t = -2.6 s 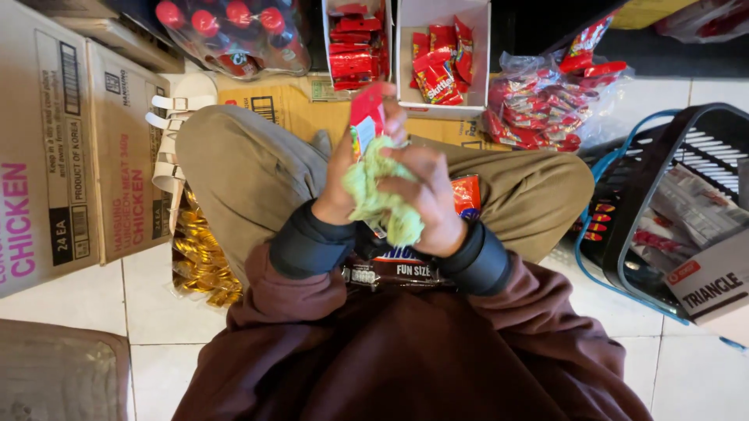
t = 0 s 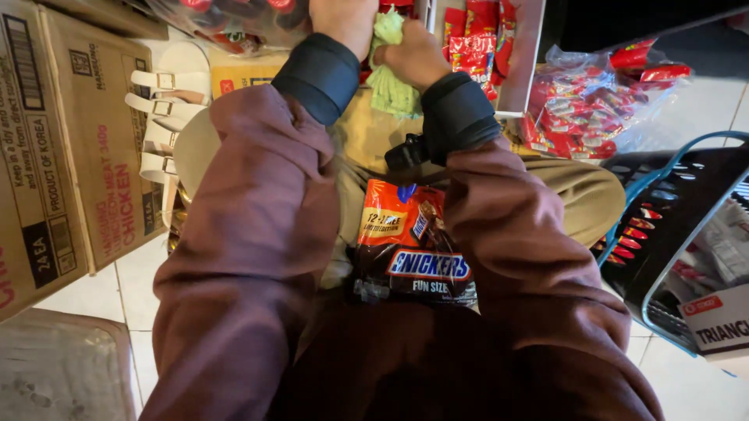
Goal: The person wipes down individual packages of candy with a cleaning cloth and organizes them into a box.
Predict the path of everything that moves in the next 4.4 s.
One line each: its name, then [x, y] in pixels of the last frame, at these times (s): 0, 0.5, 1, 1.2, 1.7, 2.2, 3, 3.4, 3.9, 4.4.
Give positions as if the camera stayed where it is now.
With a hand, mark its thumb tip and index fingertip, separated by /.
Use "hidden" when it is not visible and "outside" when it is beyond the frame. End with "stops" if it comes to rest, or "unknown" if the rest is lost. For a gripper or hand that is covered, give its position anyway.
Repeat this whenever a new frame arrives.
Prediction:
green cleaning cloth: [392, 68] [496, 55] [426, 146] [440, 164] [431, 166] [418, 228] [557, 62] [501, 38] [481, 43] [387, 92]
red Skittles packet: hidden [414, 55] [406, 182] [424, 222] [406, 254] [388, 221] [535, 72] [486, 30] [467, 71] [467, 71]
right hand: [376, 58]/[397, 43] [504, 5]/outside [407, 193]/[432, 129] [421, 191]/[418, 155] [406, 200]/[420, 157] [409, 237]/[437, 181] [540, 31]/[562, 13] [498, 34]/outside [474, 12]/outside [371, 73]/[371, 69]

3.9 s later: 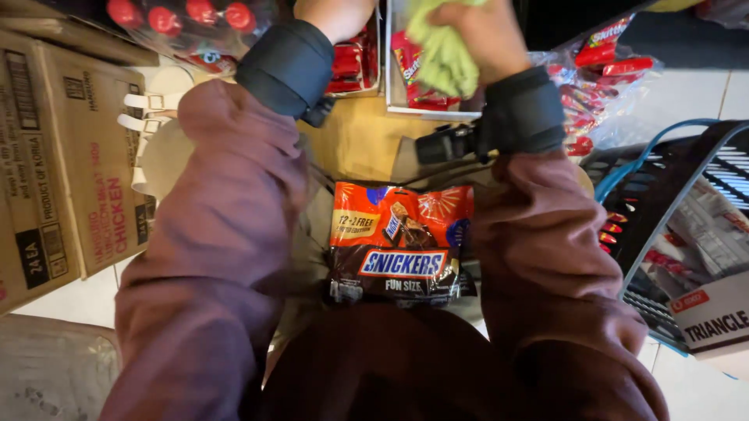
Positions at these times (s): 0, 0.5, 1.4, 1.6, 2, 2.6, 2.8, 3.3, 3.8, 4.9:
green cleaning cloth: [442, 49] [362, 101] [533, 79] [463, 140] [362, 212] [387, 194] [349, 237] [460, 185] [416, 206] [503, 64]
red Skittles packet: hidden hidden [373, 92] [369, 164] [360, 180] [354, 233] [335, 227] [345, 230] [378, 219] [459, 78]
left hand: [387, 24]/[374, 16] [335, 50]/[333, 49] [388, 44]/[368, 22] [407, 100]/[418, 81] [329, 124]/[423, 105] [343, 158]/[411, 139] [294, 151]/[384, 123] [342, 162]/[377, 150] [357, 133]/[390, 138] [459, 28]/[446, 4]
right hand: [433, 20]/[432, 8] [344, 84]/[345, 80] [521, 71]/[525, 26] [453, 138]/[522, 90] [359, 222]/[351, 187] [375, 193]/[369, 158] [340, 257]/[336, 224] [463, 177]/[477, 145] [454, 193]/[434, 163] [482, 47]/[509, 23]

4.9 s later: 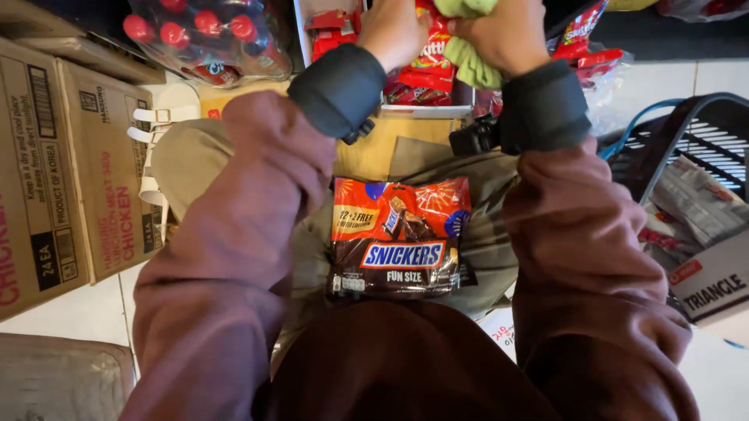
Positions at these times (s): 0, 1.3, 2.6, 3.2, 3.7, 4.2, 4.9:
green cleaning cloth: [470, 41] [348, 94] [360, 138] [348, 184] [349, 204] [384, 192] [376, 179]
red Skittles packet: [431, 53] [412, 75] hidden hidden hidden hidden hidden
red Skittles packet: hidden hidden [368, 78] [346, 133] [328, 170] [363, 181] [357, 120]
left hand: [429, 13]/outside [323, 63]/[323, 64] [352, 101]/[389, 87] [298, 115]/[371, 110] [298, 140]/[360, 95] [366, 127]/[378, 111] [345, 101]/[346, 88]
right hand: [450, 26]/[473, 4] [334, 89]/[328, 77] [361, 165]/[376, 124] [354, 205]/[342, 173] [342, 231]/[333, 198] [373, 198]/[385, 162] [363, 171]/[378, 127]

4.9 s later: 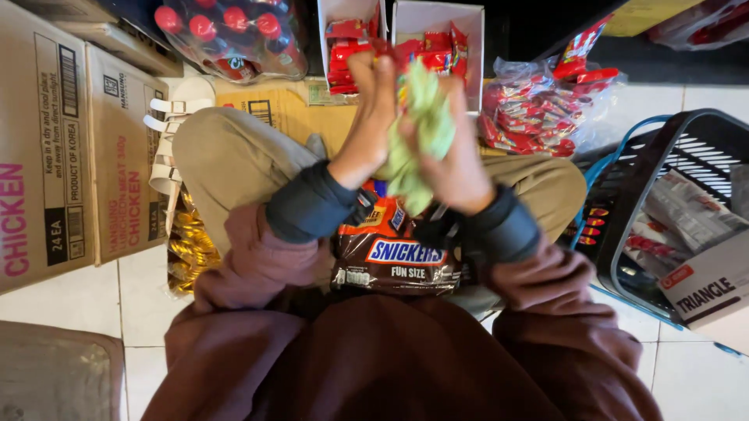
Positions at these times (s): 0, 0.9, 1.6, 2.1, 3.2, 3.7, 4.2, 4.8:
green cleaning cloth: [418, 134] [470, 68] [375, 91] [380, 67] [467, 122] [431, 157] [432, 165] [458, 193]
red Skittles packet: [398, 88] [436, 67] [434, 73] hidden hidden hidden hidden hidden
red Skittles packet: hidden hidden hidden hidden [432, 144] [412, 143] [419, 129] [436, 125]
left hand: [387, 72]/[384, 65] [439, 82]/[428, 66] [352, 69]/[346, 70] [352, 42]/[353, 44] [398, 98]/[472, 85] [374, 119]/[442, 118] [410, 147]/[439, 124] [432, 112]/[418, 94]
right hand: [406, 126]/[425, 84] [465, 61]/[489, 33] [358, 89]/[360, 76] [370, 68]/[373, 45] [449, 126]/[462, 100] [424, 155]/[437, 126] [414, 164]/[434, 136] [458, 152]/[451, 125]

